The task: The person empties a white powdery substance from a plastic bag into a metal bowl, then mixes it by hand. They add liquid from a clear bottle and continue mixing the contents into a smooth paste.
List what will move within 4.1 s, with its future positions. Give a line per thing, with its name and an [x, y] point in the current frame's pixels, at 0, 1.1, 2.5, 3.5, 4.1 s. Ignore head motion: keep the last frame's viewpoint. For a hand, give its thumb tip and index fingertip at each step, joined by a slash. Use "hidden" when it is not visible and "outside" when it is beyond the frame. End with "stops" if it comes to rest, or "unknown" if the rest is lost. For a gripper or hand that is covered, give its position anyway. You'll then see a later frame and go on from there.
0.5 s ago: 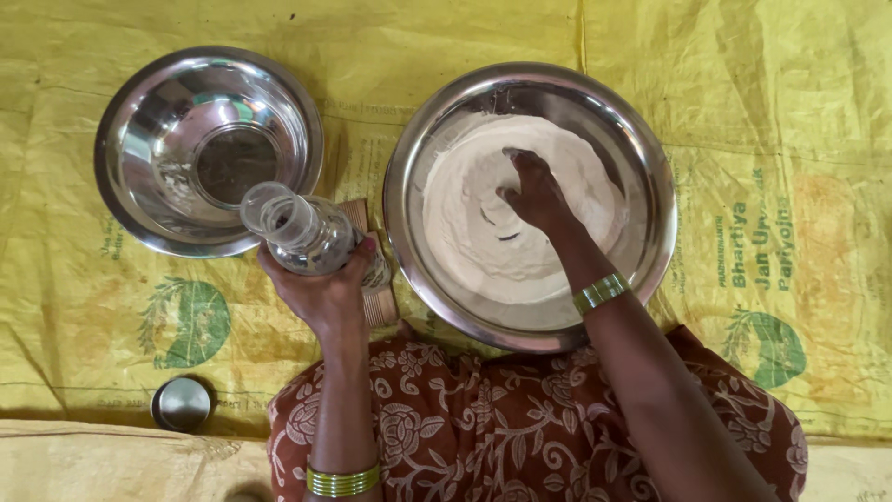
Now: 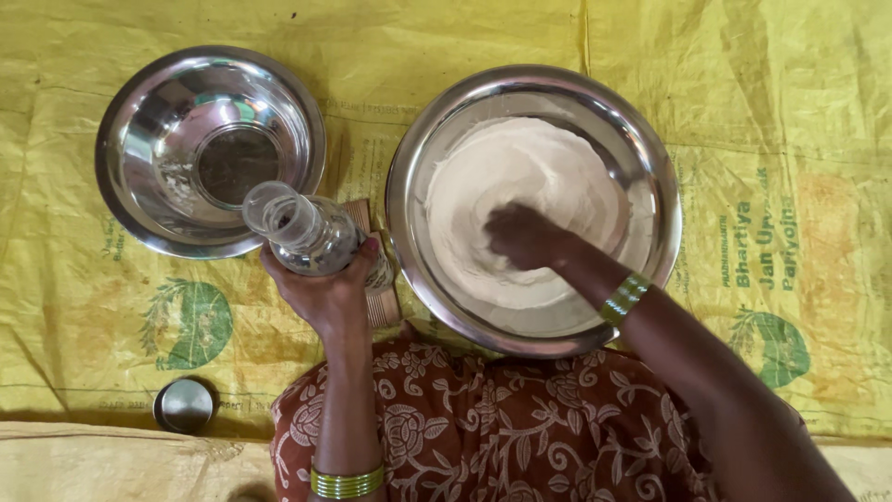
clear plastic bottle with black print: [316, 238] [320, 236] [319, 236] [311, 241] [329, 68]
left hand: [372, 242]/[274, 226] [377, 242]/[272, 223] [375, 239]/[270, 223] [365, 246]/[253, 230] [370, 81]/[289, 38]
right hand: [504, 258]/[502, 248] [518, 277]/[501, 252] [593, 224]/[591, 218] [555, 261]/[554, 246] [521, 277]/[522, 256]

